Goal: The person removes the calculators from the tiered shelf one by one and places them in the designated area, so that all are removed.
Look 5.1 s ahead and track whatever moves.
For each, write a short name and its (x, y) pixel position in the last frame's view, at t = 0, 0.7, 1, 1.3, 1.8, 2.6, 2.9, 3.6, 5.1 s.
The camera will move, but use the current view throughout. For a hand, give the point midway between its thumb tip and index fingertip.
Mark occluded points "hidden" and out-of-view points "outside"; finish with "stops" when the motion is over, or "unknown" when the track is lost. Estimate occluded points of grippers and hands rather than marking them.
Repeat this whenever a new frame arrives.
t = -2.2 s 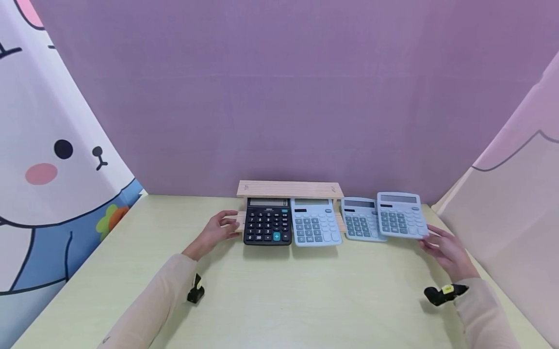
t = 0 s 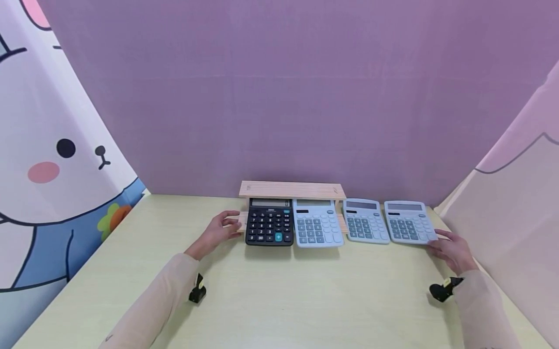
right hand: (427, 238) (431, 240) (431, 239) (430, 239) (431, 240) (433, 239) (433, 237) (408, 234) (359, 244)

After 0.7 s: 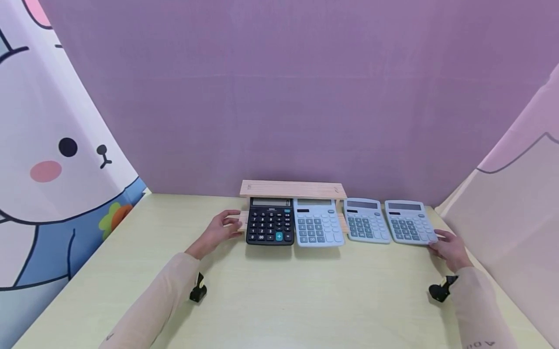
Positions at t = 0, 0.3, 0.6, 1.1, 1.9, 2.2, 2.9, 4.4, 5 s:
right hand: (432, 239) (432, 239) (431, 239) (432, 239) (434, 239) (434, 237) (409, 233) (360, 244) (346, 242)

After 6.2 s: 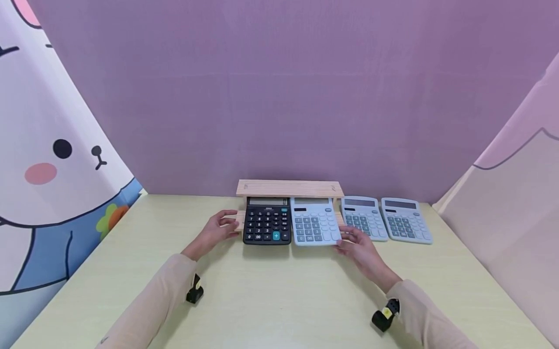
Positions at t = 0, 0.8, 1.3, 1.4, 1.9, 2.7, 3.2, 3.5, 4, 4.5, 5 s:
light blue calculator: (314, 222) (315, 222) (315, 223) (316, 224) (318, 226) (326, 226) (338, 228) (345, 230) (359, 233) (371, 238) (377, 244)
right hand: (337, 236) (337, 236) (338, 239) (339, 240) (341, 243) (350, 244) (362, 247) (369, 249) (383, 253) (397, 258) (403, 264)

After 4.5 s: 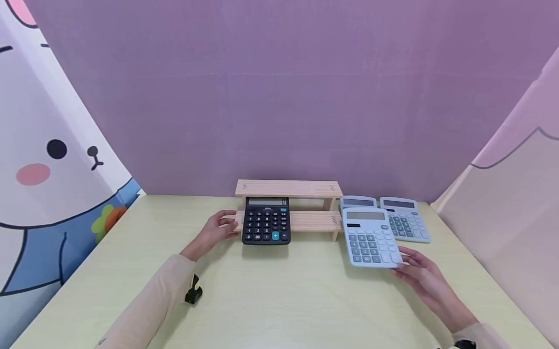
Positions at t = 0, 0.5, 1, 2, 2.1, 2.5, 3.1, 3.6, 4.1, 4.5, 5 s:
light blue calculator: (370, 238) (375, 244) (375, 249) stops
right hand: (396, 258) (401, 264) (400, 266) stops

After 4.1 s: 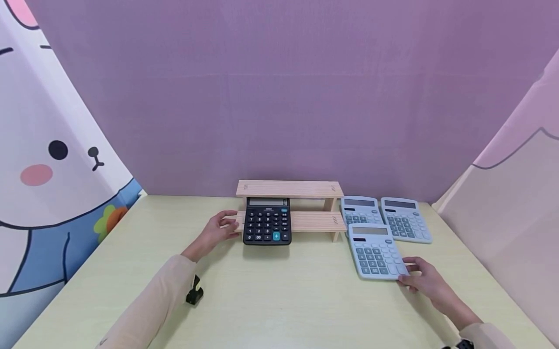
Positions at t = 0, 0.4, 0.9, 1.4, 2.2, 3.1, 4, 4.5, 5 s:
right hand: (401, 270) (401, 272) (405, 271) (401, 261) (368, 256) (326, 253) (294, 245) (291, 236) (288, 234)

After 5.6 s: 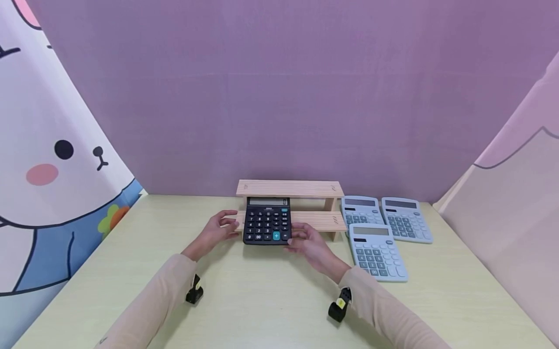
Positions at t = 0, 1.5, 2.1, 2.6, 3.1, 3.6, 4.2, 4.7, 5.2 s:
black calculator: (267, 221) (270, 223) (271, 224) (272, 225) (271, 226) (274, 225) (285, 226) (297, 228) (313, 229)
right hand: (288, 234) (291, 238) (292, 241) (293, 241) (293, 242) (296, 241) (307, 243) (319, 246) (335, 247)

